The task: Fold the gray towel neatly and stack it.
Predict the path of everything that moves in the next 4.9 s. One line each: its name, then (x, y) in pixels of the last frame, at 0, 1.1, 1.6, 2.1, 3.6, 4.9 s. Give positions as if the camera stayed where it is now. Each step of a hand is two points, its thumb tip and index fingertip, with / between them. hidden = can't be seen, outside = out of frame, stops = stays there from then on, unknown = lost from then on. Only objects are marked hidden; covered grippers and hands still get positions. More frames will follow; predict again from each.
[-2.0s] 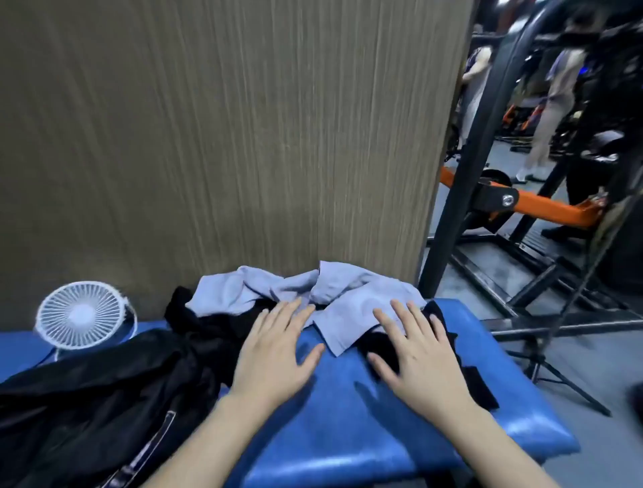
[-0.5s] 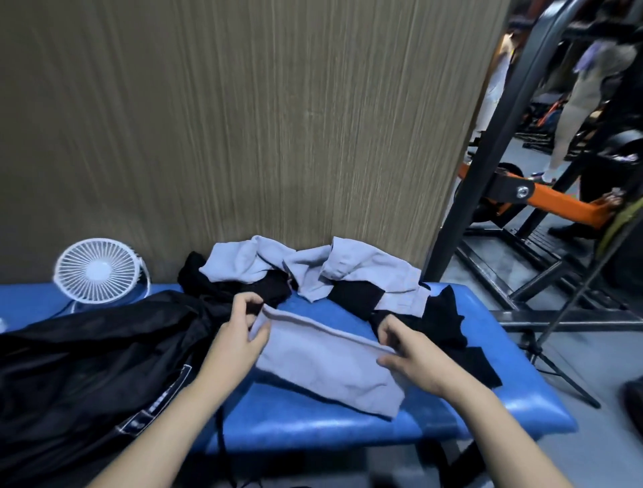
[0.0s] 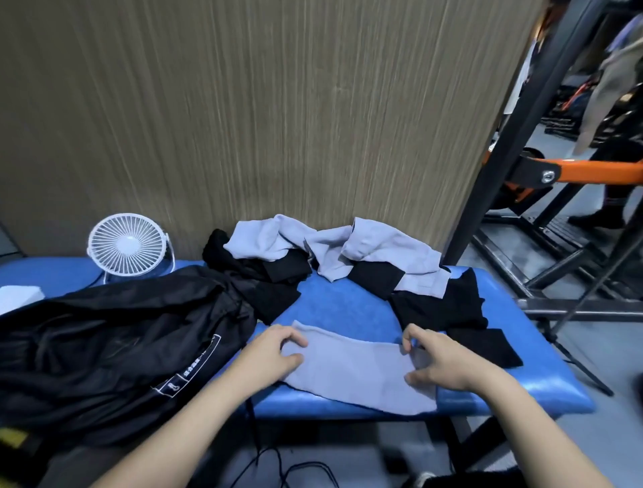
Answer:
gray fabric sleeve: (357, 370) (360, 348) (323, 358) (324, 360) (316, 354) (313, 346)
left hand: (300, 357)/(307, 347) (311, 345)/(316, 327) (304, 346)/(311, 324) (307, 346)/(296, 338) (288, 328)/(294, 329) (371, 267)/(368, 250)
right hand: (408, 379)/(410, 354) (419, 332)/(404, 322) (323, 338)/(316, 319) (329, 325)/(316, 322) (331, 362)/(328, 328) (423, 278)/(431, 270)

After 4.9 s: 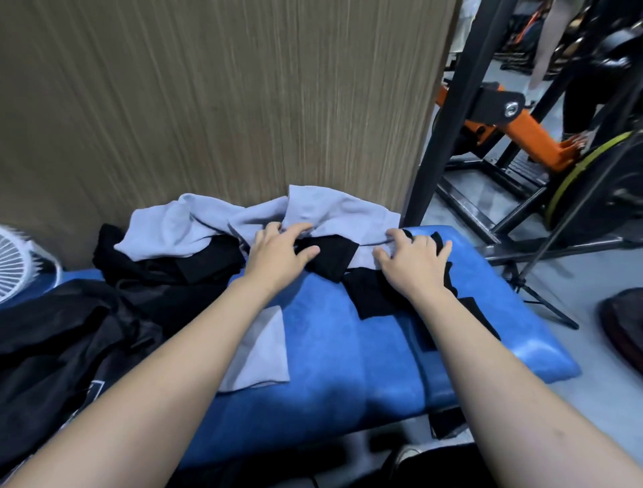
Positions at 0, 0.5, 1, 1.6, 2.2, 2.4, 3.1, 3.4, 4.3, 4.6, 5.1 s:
gray fabric sleeve: (340, 213) (346, 215) (334, 183) (289, 316) (283, 344) (280, 346) (221, 344) (213, 357) (255, 352) (248, 346) (254, 339)
left hand: (315, 246)/(310, 224) (319, 228)/(317, 214) (285, 199)/(283, 172) (196, 331)/(220, 317) (213, 356)/(218, 330) (217, 355)/(221, 328) (211, 361)/(213, 334) (191, 337)/(204, 346) (237, 368)/(235, 315) (230, 366)/(217, 314) (244, 358)/(238, 327)
right hand: (380, 248)/(390, 237) (375, 244)/(378, 237) (399, 206)/(396, 198) (367, 330)/(346, 294) (353, 354)/(344, 319) (351, 345)/(336, 332) (213, 354)/(201, 326) (207, 363)/(193, 331) (259, 389)/(267, 328) (257, 380)/(257, 321) (259, 370)/(260, 327)

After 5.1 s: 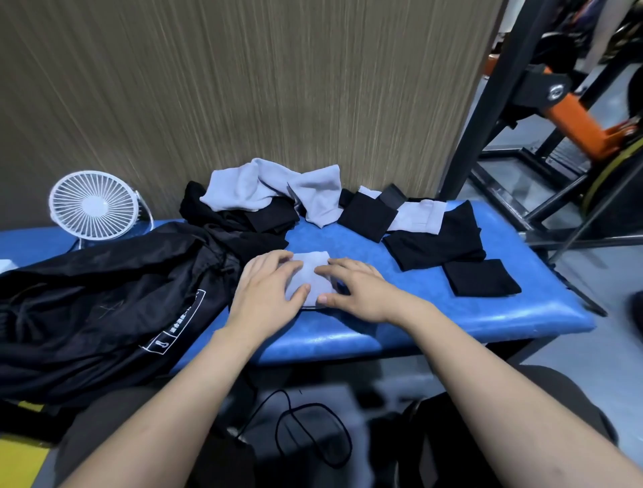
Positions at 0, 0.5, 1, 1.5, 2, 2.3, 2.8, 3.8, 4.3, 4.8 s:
gray fabric sleeve: (310, 276) (280, 276) (280, 276) (280, 276) (280, 276) (280, 276) (280, 276) (280, 276) (280, 276) hidden
gray fabric sleeve: (418, 216) (418, 216) (418, 205) (443, 191) (413, 271) (401, 288) (392, 288) (382, 284) (334, 261) (292, 277)
left hand: (306, 285)/(299, 265) (386, 250)/(386, 235) (397, 245)/(406, 228) (398, 206)/(397, 199) (367, 272)/(368, 273) (341, 308)/(348, 314) (364, 311)/(355, 287) (374, 284)/(371, 266) (312, 266)/(320, 241) (258, 276)/(273, 256)
right hand: (317, 296)/(315, 267) (409, 227)/(417, 215) (425, 212)/(414, 209) (497, 209)/(499, 192) (462, 282)/(443, 268) (454, 276)/(446, 271) (440, 264)/(423, 254) (386, 290)/(378, 242) (342, 254)/(340, 222) (293, 274)/(296, 258)

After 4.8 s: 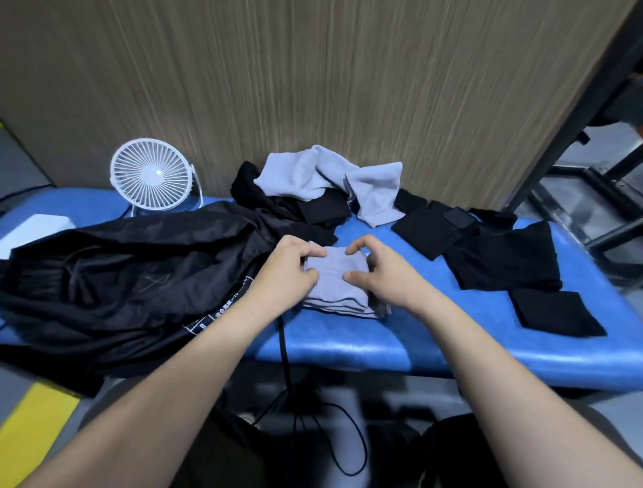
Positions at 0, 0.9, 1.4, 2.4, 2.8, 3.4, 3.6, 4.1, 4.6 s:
gray fabric sleeve: (337, 276) (343, 282) (338, 280) (334, 290) (334, 290) (334, 290) (334, 290) hidden hidden
gray fabric sleeve: (375, 191) (375, 191) (375, 191) (380, 185) (417, 148) (387, 252) (383, 265) (382, 271) (319, 272)
left hand: (308, 271)/(326, 252) (336, 272)/(336, 241) (331, 270)/(329, 241) (362, 182)/(366, 182) (361, 133)/(359, 137) (348, 234)/(337, 206) (330, 256)/(323, 226) (328, 263)/(334, 251) (303, 241)/(320, 243)
right hand: (345, 274)/(351, 257) (350, 289)/(353, 253) (344, 285)/(347, 251) (387, 223)/(389, 221) (476, 158)/(469, 153) (466, 230)/(462, 224) (449, 242)/(452, 221) (444, 235)/(428, 225) (319, 238)/(321, 218)

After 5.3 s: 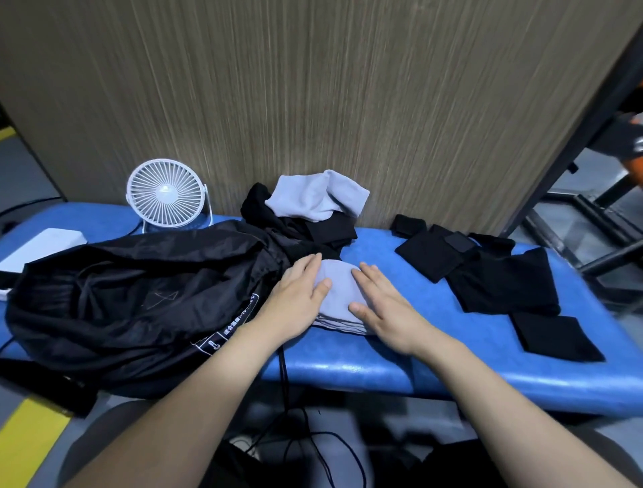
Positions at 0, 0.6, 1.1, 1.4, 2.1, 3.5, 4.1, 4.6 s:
gray fabric sleeve: (316, 195) (316, 195) (316, 195) (322, 192) (372, 162) (340, 278) (347, 280) (343, 288)
left hand: (326, 279)/(318, 253) (340, 283)/(343, 253) (306, 220)/(311, 208) (289, 192)/(276, 184) (291, 161)/(286, 153) (310, 254)/(325, 255) (337, 270)/(337, 242) (337, 286)/(337, 262)
right hand: (350, 305)/(355, 269) (349, 294)/(350, 257) (357, 231)/(358, 222) (356, 207)/(363, 211) (447, 160)/(448, 160) (346, 252)/(354, 247) (356, 279)/(356, 259) (345, 300)/(348, 272)

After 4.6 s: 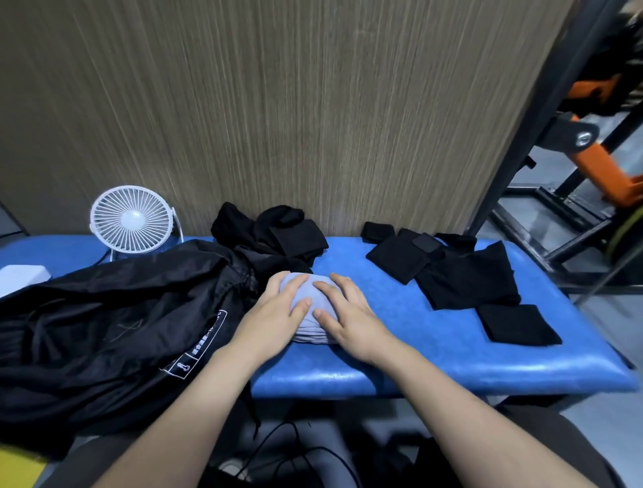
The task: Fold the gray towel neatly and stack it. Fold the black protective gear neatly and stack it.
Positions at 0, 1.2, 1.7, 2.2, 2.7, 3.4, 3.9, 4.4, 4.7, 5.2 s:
gray fabric sleeve: (311, 298) (294, 313) stops
black knee pad: (279, 264) (279, 264) (302, 223) (346, 235) (426, 289) (449, 332) (442, 328) (412, 321) (422, 327) (408, 331)
left hand: (308, 297)/(307, 273) (268, 231)/(276, 214) (269, 228)/(274, 223) (267, 206)/(269, 204) (346, 288)/(370, 260) (395, 316)/(406, 288) (403, 336)/(404, 320) (375, 324)/(388, 282) (403, 326)/(395, 293) (382, 330)/(384, 318)
right hand: (317, 309)/(319, 281) (307, 253)/(308, 267) (323, 222)/(317, 220) (402, 232)/(391, 234) (476, 266)/(469, 268) (494, 315)/(510, 324) (462, 302)/(476, 299) (388, 327)/(390, 321) (438, 303)/(434, 300) (421, 343)/(417, 326)

